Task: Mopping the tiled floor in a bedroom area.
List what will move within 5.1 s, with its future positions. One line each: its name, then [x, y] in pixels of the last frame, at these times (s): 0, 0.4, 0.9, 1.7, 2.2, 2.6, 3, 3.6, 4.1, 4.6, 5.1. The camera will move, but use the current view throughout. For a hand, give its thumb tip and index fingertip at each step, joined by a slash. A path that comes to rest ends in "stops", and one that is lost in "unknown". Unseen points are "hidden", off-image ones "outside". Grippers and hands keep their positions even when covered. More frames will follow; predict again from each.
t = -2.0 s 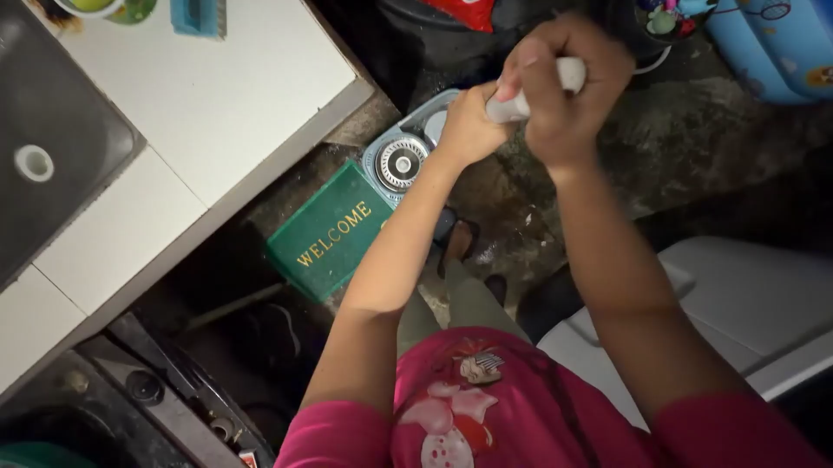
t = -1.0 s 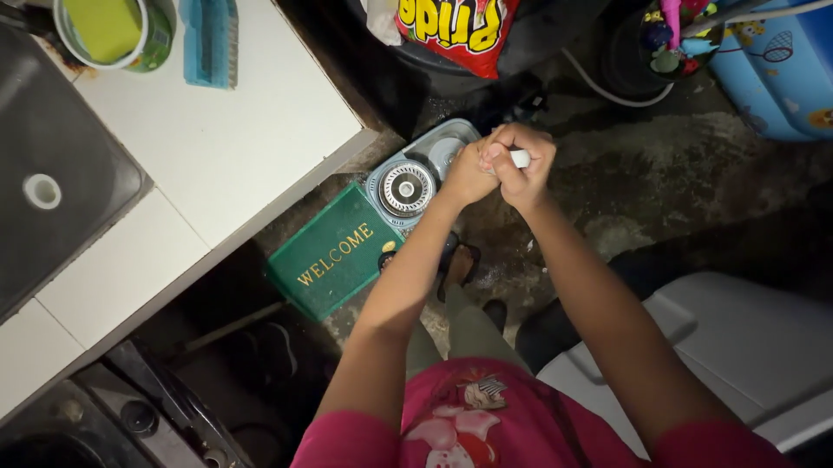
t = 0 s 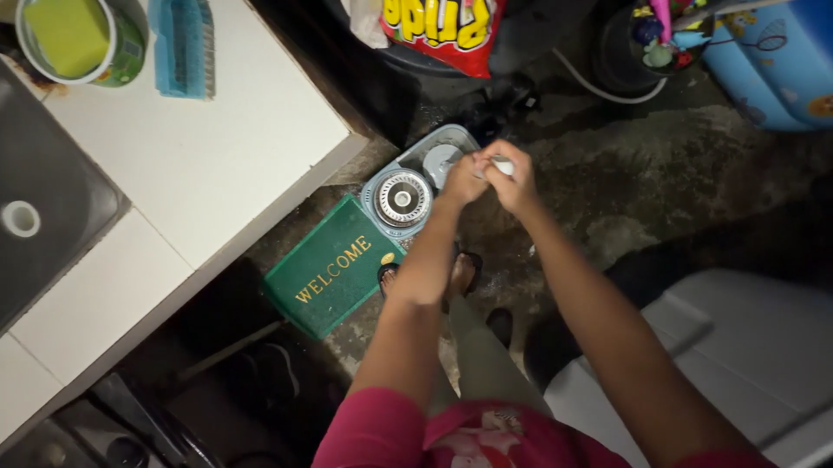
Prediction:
spin mop with white handle: [482, 165] [512, 198] [501, 191] [488, 182] [486, 183] [481, 187] [474, 193] [497, 230] [489, 206] [493, 197] [487, 192]
left hand: [494, 172]/[490, 159] [528, 191]/[525, 164] [531, 184]/[522, 159] [511, 178]/[503, 169] [512, 183]/[504, 174] [505, 185]/[497, 172] [491, 186]/[490, 162] [522, 210]/[512, 189] [515, 194]/[501, 179] [515, 186]/[505, 179] [509, 185]/[498, 178]
right hand: [485, 164]/[483, 163] [515, 177]/[527, 186] [522, 163]/[513, 192] [510, 158]/[490, 183] [503, 174]/[493, 185] [493, 184]/[487, 190] [476, 182]/[467, 186] [513, 223]/[504, 242] [496, 194]/[492, 211] [505, 182]/[496, 200] [499, 182]/[491, 194]

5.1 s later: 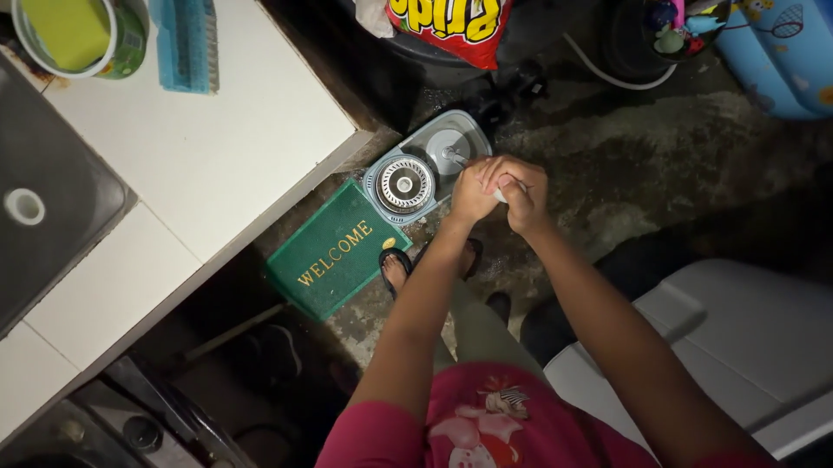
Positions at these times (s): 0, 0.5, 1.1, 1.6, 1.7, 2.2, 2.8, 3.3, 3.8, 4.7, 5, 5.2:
spin mop with white handle: [487, 185] [483, 174] [473, 192] [475, 233] [471, 231] [417, 390] [296, 391] [309, 360] [295, 337] [301, 322] [323, 354] [307, 381]
left hand: [510, 176]/[499, 168] [504, 171]/[500, 158] [493, 195]/[493, 160] [466, 219]/[471, 194] [465, 222]/[466, 200] [455, 319]/[427, 287] [346, 336]/[316, 316] [358, 312]/[327, 291] [344, 296]/[315, 269] [338, 290]/[315, 259] [357, 309]/[338, 285] [355, 324]/[330, 297]
right hand: [499, 177]/[491, 189] [498, 174]/[491, 178] [465, 209]/[478, 185] [449, 287]/[470, 248] [447, 278]/[466, 239] outside outside [237, 429]/[247, 427] [218, 400]/[227, 393] [235, 380]/[246, 360] [267, 425]/[278, 410] outside

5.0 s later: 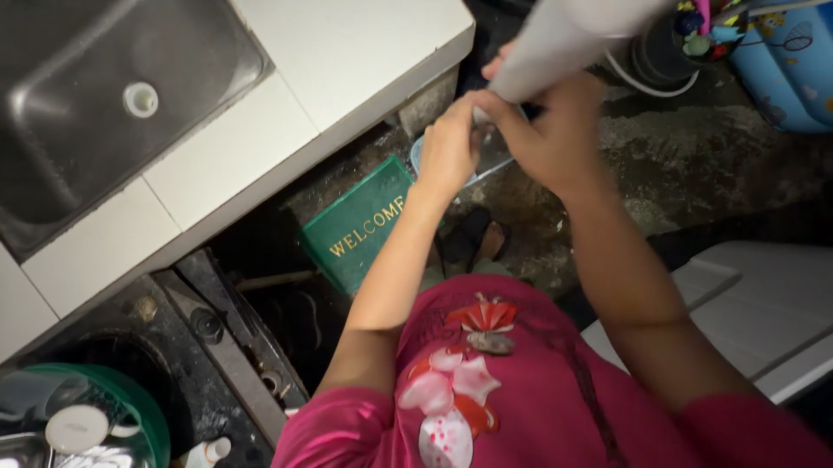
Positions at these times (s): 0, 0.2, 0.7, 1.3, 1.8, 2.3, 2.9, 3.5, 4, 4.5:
spin mop with white handle: [484, 113] [498, 92] [479, 107] [492, 110] [484, 125] [477, 137] [488, 118] [514, 86] [475, 162] [482, 155]
left hand: [483, 128]/[480, 90] [499, 112]/[494, 68] [477, 129]/[475, 108] [531, 126]/[525, 100] [509, 133]/[505, 116] [493, 137]/[490, 125] [511, 122]/[513, 100] [529, 113]/[533, 69] [491, 166]/[489, 159] [497, 154]/[493, 148]
right hand: [481, 96]/[502, 68] [504, 68]/[531, 32] [465, 106]/[481, 79] [521, 56]/[510, 69] [506, 92]/[489, 107] [487, 117]/[478, 125] [507, 77]/[494, 103] [564, 10]/[528, 56] [484, 155]/[480, 164] [492, 141]/[489, 153]

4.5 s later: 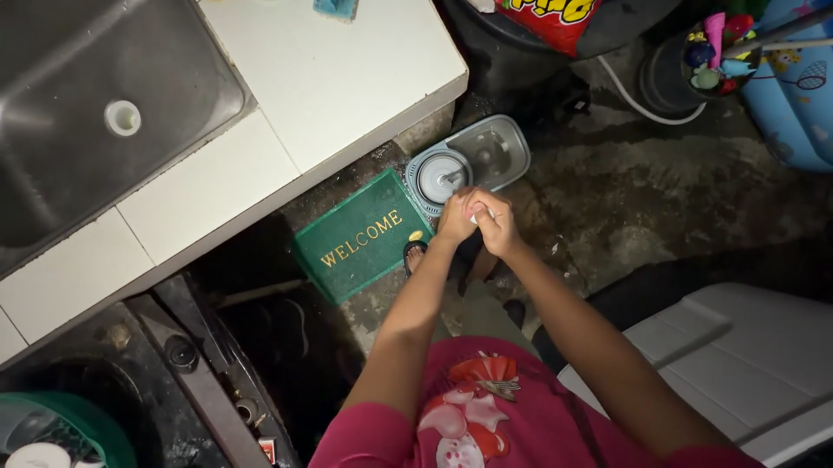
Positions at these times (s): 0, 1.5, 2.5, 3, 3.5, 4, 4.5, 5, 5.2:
spin mop with white handle: [466, 208] [454, 200] [462, 209] [475, 219] [461, 186] [457, 206] [473, 222] [447, 200] [455, 195]
left hand: [484, 202]/[480, 194] [484, 197]/[479, 180] [485, 211]/[484, 196] [512, 222]/[511, 184] [487, 183]/[485, 168] [479, 199]/[482, 185] [498, 227]/[497, 188] [469, 198]/[467, 182] [477, 194]/[480, 173]
right hand: [473, 206]/[471, 215] [463, 186]/[453, 198] [464, 208]/[461, 213] [506, 201]/[484, 209] [468, 170]/[463, 179] [465, 197]/[459, 199] [478, 209]/[466, 214] [447, 193]/[448, 200] [460, 174]/[449, 179]

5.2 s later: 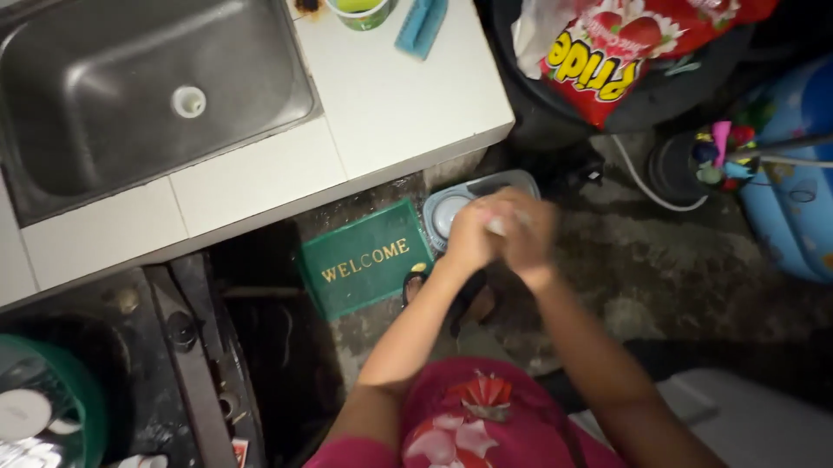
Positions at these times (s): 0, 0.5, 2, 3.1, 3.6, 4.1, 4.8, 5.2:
spin mop with white handle: [489, 225] [476, 231] [480, 228] [490, 210] [493, 207] [503, 192] [570, 172] [603, 225]
left hand: [506, 229]/[512, 211] [492, 247]/[493, 236] [495, 234]/[491, 229] [488, 223]/[489, 192] [496, 220]/[494, 196] [515, 213]/[508, 191] [612, 206]/[592, 169] [637, 279]/[630, 239]
right hand: [504, 205]/[489, 209] [479, 247]/[476, 247] [480, 226]/[477, 232] [489, 212]/[509, 188] [495, 220]/[513, 183] [470, 236]/[484, 206] [491, 210]/[509, 178] [513, 229]/[537, 210]

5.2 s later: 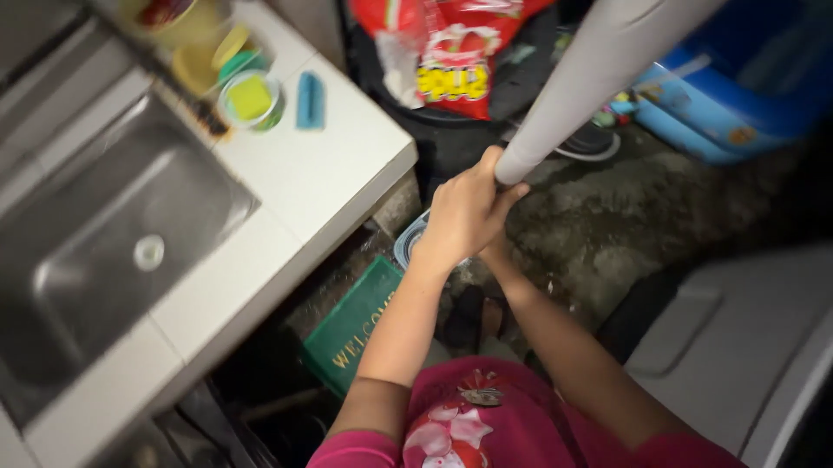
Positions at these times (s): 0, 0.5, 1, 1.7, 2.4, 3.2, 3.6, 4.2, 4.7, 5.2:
spin mop with white handle: [505, 175] [551, 289] [631, 438] outside outside outside outside outside outside hidden
left hand: [524, 188]/[503, 163] [570, 324]/[564, 286] outside outside outside outside outside outside outside outside
right hand: [456, 220]/[467, 197] [510, 280]/[528, 263] [562, 385]/[578, 385] outside outside outside outside unknown

